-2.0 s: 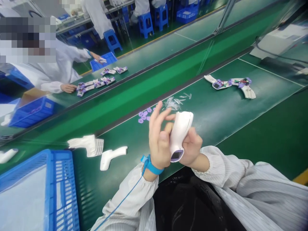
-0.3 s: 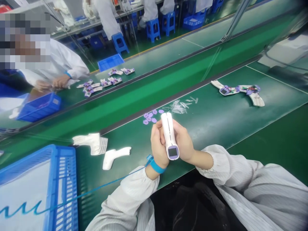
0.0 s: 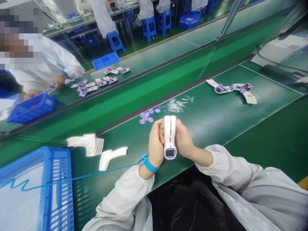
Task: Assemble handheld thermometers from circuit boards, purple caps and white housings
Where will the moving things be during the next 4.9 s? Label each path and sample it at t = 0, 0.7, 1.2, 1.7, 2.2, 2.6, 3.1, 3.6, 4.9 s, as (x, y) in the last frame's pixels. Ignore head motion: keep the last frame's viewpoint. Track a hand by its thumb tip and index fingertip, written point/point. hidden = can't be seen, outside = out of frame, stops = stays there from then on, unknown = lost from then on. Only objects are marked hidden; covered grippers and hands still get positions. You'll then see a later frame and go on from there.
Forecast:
white thermometer with purple trim: (170, 137) (178, 149) (149, 151) (145, 145) (159, 147) (158, 149) (169, 147) (175, 153) (187, 163)
small purple cap: hidden hidden hidden (163, 124) (164, 144) (163, 147) (179, 138) hidden (211, 167)
right hand: (174, 117)/(165, 137) (182, 154)/(170, 144) (151, 123)/(149, 118) (164, 125)/(163, 126) (166, 146)/(160, 143) (165, 149)/(155, 144) (175, 146)/(173, 140) (178, 154)/(172, 151) (186, 160)/(184, 172)

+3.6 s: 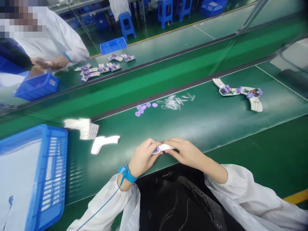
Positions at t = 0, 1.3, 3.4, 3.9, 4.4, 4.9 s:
white thermometer with purple trim: (164, 148) (171, 160) (161, 156) (158, 157) (159, 151) (155, 145)
small purple cap: hidden (191, 166) (160, 185) (156, 181) (158, 166) (154, 163)
left hand: (162, 152)/(162, 145) (159, 158)/(161, 151) unknown
right hand: (166, 150)/(161, 146) (171, 157)/(167, 167) (151, 130)/(135, 140) (154, 123)/(136, 141) (148, 122)/(135, 135) (157, 108)/(146, 117)

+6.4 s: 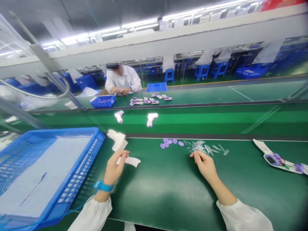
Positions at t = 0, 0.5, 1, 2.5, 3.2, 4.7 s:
white housing half shell: (129, 161) (127, 159) (125, 161) (177, 169) (242, 138) (185, 161)
housing half with circuit board and display: (270, 157) (270, 157) (270, 157) (270, 157) (285, 165) (168, 159)
left hand: (127, 153)/(130, 152) (124, 164)/(122, 154) (122, 162)/(121, 154) (167, 160)/(165, 166) (169, 158)/(168, 165) (172, 167)/(171, 161)
right hand: (194, 151)/(191, 157) (173, 164)/(169, 155) (181, 161)/(179, 149) (177, 172)/(176, 166) (248, 147)/(253, 143) (175, 159)/(175, 158)

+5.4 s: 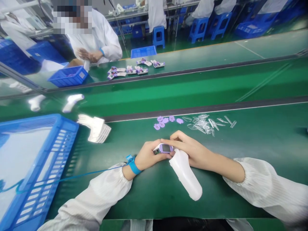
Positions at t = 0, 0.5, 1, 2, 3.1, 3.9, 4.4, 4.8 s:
white housing half shell: (185, 173) (189, 178) (183, 175) (196, 123) (203, 108) (207, 109) (207, 109) (208, 106)
housing half with circuit board and display: (165, 149) (163, 147) (163, 147) (171, 148) (172, 145) (172, 145) (173, 146) (173, 144)
left hand: (172, 154)/(170, 150) (173, 155)/(171, 146) (173, 153)/(170, 145) (170, 149)/(169, 145) (168, 143)/(166, 141) stops
right hand: (173, 152)/(160, 141) (172, 151)/(163, 148) (172, 150)/(165, 145) (205, 123)/(202, 123) (214, 118)/(209, 110) (213, 116)/(210, 116) (208, 115)/(210, 118) (210, 113)/(211, 115)

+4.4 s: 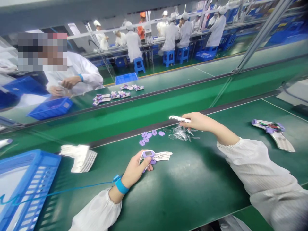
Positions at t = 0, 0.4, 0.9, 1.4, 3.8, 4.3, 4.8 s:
white housing half shell: (179, 119) (179, 117) (152, 155) (154, 157) (168, 171) (168, 164) (156, 152)
housing half with circuit board and display: (154, 157) (154, 154) (142, 159) (150, 152) (178, 170) (178, 163) (163, 153)
left hand: (151, 155)/(153, 154) (152, 155)/(153, 154) (139, 144)/(155, 150) (153, 162)/(154, 151) (143, 144)/(171, 141) unknown
right hand: (180, 124)/(183, 126) (181, 122)/(183, 123) (161, 155)/(153, 148) (159, 161)/(154, 153) (180, 167)/(155, 174) (175, 163)/(162, 175) (164, 148)/(147, 152)

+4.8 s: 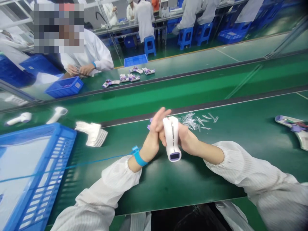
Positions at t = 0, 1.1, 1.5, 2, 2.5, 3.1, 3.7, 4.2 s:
white housing half shell: (168, 136) (147, 138) (150, 134) (160, 140) (158, 139) (158, 142) (166, 134) (166, 144)
housing half with circuit board and display: (175, 137) (149, 133) (153, 133) (160, 136) (157, 135) (157, 138) (165, 130) (165, 141)
small purple cap: hidden (170, 122) (167, 117) (161, 133) (162, 134) (163, 139) (181, 129) hidden
right hand: (178, 132)/(158, 135) (170, 123)/(169, 123) (169, 118)/(166, 119) (163, 131)/(161, 131) (160, 134)/(159, 131) (160, 144)/(156, 138) (175, 134)/(175, 132) (165, 145)/(168, 145)

